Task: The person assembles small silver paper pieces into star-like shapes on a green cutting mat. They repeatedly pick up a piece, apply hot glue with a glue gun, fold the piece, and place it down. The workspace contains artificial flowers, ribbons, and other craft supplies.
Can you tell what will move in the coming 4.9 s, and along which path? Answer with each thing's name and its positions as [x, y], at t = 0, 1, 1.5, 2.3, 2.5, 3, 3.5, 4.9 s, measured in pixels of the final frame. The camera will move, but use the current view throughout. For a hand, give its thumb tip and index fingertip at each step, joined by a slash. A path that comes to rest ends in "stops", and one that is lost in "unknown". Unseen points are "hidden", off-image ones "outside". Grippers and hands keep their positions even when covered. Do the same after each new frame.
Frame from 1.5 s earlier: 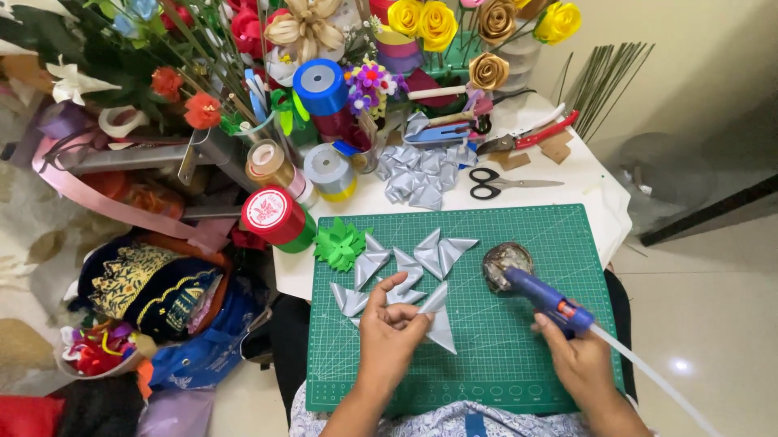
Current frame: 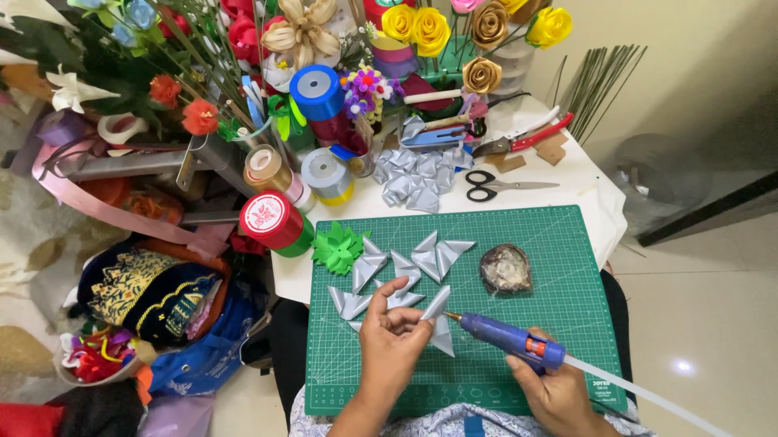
blue hot glue gun: [513, 341] [506, 352] [504, 348] [540, 290] stops
folded silver ribbon piece: [438, 319] [427, 313] [425, 311] [425, 312] [426, 312] [449, 328] [452, 323] [460, 327]
left hand: [434, 321]/[410, 282] [419, 314]/[394, 276] [417, 312]/[393, 275] [418, 308]/[394, 276] [418, 307]/[395, 275] [442, 322]/[421, 287] [456, 337]/[423, 287] [463, 345]/[429, 282]
right hand: [516, 360]/[527, 335] [507, 369]/[508, 355] [509, 368]/[514, 345] [544, 314]/[568, 284] [564, 341]/[586, 346] [469, 362]/[465, 353] [474, 358]/[466, 346] [468, 343]/[474, 349]

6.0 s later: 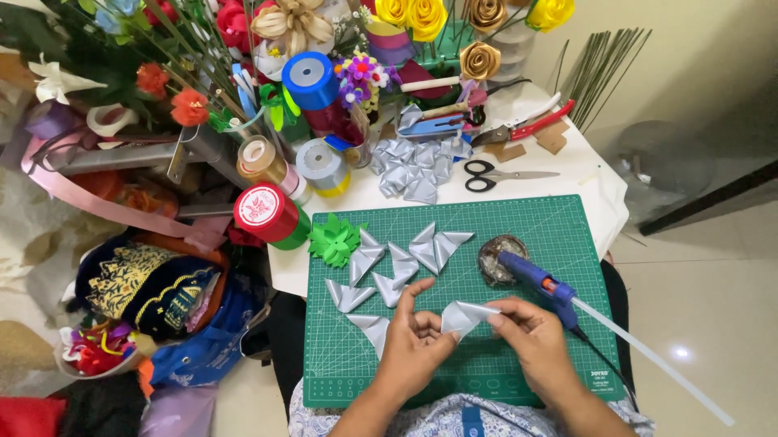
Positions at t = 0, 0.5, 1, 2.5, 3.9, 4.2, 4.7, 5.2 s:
folded silver ribbon piece: [463, 318] [461, 343] [456, 341] [464, 326] [464, 319] [461, 319] stops
right hand: [491, 317]/[484, 307] [477, 325]/[476, 332] [476, 338]/[471, 324] [480, 322]/[481, 329] [479, 321]/[473, 325] [474, 325]/[477, 328] [475, 325]/[472, 326] [475, 321]/[473, 323]

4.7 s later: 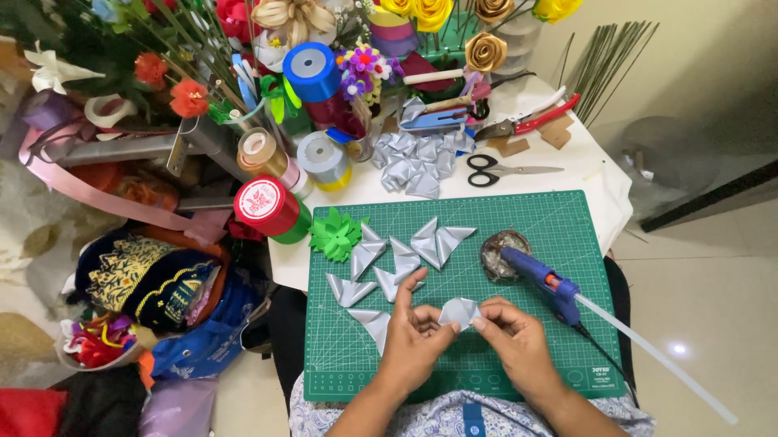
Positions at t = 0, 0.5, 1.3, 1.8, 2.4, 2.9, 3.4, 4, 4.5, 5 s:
folded silver ribbon piece: [458, 314] [459, 310] [440, 268] [430, 146] stops
folded silver ribbon piece: [425, 243] [425, 243] [425, 243] [425, 243] [421, 226] [433, 298] [458, 325] [450, 312] stops
left hand: [457, 323]/[428, 271] [455, 323]/[422, 271] [423, 278]/[386, 230] [406, 190]/[405, 170] [407, 230]/[404, 225] [422, 298]/[412, 281] [441, 324]/[443, 302] [479, 350]/[480, 328] [468, 344]/[457, 318] [469, 332]/[456, 314]
right hand: [475, 321]/[473, 322] [475, 317]/[473, 319] [482, 316]/[474, 297] [484, 317]/[477, 322] [504, 338]/[507, 336] [618, 330]/[607, 338] [543, 352]/[543, 348] [489, 330]/[475, 291] [476, 349]/[467, 343] [476, 341]/[468, 332]

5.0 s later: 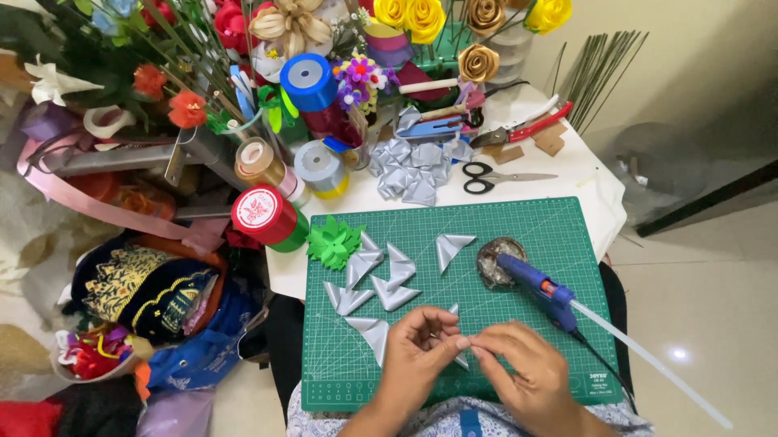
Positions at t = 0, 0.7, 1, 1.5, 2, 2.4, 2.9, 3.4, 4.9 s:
left hand: [468, 339]/[456, 321] [473, 341]/[474, 329] [470, 339]/[471, 327] [470, 338]/[471, 325] [473, 341]/[474, 328] [480, 352]/[482, 332] [467, 339]/[469, 323] [473, 340]/[474, 326] [478, 347]/[463, 309]
right hand: [475, 349]/[468, 340] [499, 331]/[499, 343] [476, 346]/[469, 336] [476, 347]/[469, 339] [477, 344]/[477, 348] [487, 331]/[484, 334] [474, 350]/[466, 338] [477, 347]/[475, 349] [483, 340]/[483, 329]

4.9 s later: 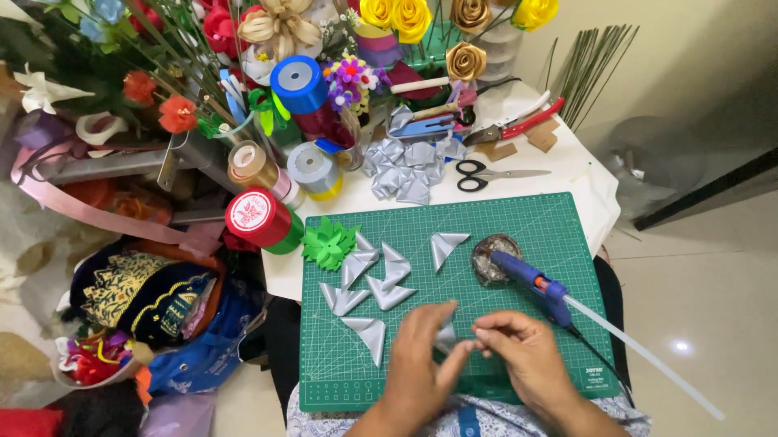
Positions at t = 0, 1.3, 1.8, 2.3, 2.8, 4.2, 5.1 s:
blue hot glue gun: [534, 282] [546, 282] [514, 343] [511, 343] [511, 343] [502, 350] [536, 267]
folded silver ribbon piece: [446, 333] [421, 317] [422, 320] [427, 321] [429, 320] [420, 314] [417, 309]
left hand: [470, 342]/[455, 305] [423, 310]/[418, 301] [426, 312]/[421, 302] [430, 312]/[424, 304] [431, 313]/[424, 305] [419, 308]/[411, 298] [416, 304]/[408, 301]
right hand: [478, 336]/[477, 324] [538, 297]/[540, 294] [512, 361]/[510, 341] [508, 358]/[510, 348] [507, 357]/[509, 349] [501, 366]/[504, 360] [532, 284]/[542, 275]

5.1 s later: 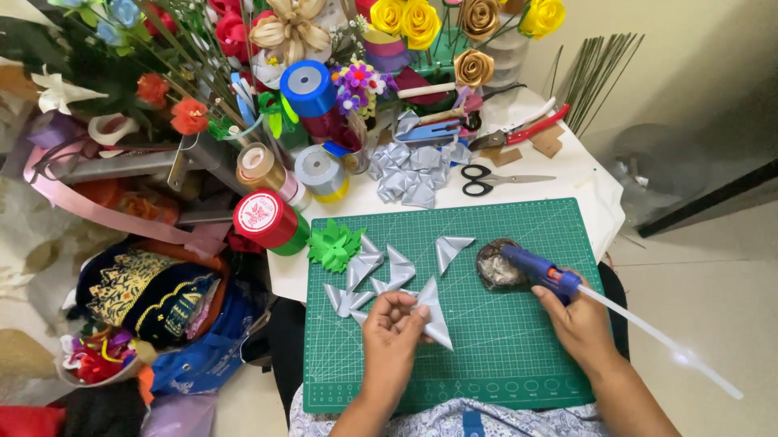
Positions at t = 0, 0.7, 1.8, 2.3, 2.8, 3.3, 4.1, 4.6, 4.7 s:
folded silver ribbon piece: [432, 313] [438, 315] [445, 318] [452, 324] [453, 326] [445, 326] [460, 353] stops
left hand: [425, 309]/[417, 305] [439, 326]/[423, 305] [452, 333]/[433, 316] [457, 338]/[444, 323] [453, 342]/[437, 295] [447, 342]/[429, 293] [460, 337]/[451, 304] [454, 332]/[439, 300] [449, 332]/[437, 300]
right hand: [539, 290]/[549, 282] [495, 361]/[488, 345] [462, 338]/[466, 342] [461, 340]/[465, 342] [460, 342]/[464, 348] [475, 319]/[459, 323] [467, 331]/[467, 305] [467, 336]/[461, 309] [467, 337]/[462, 311]

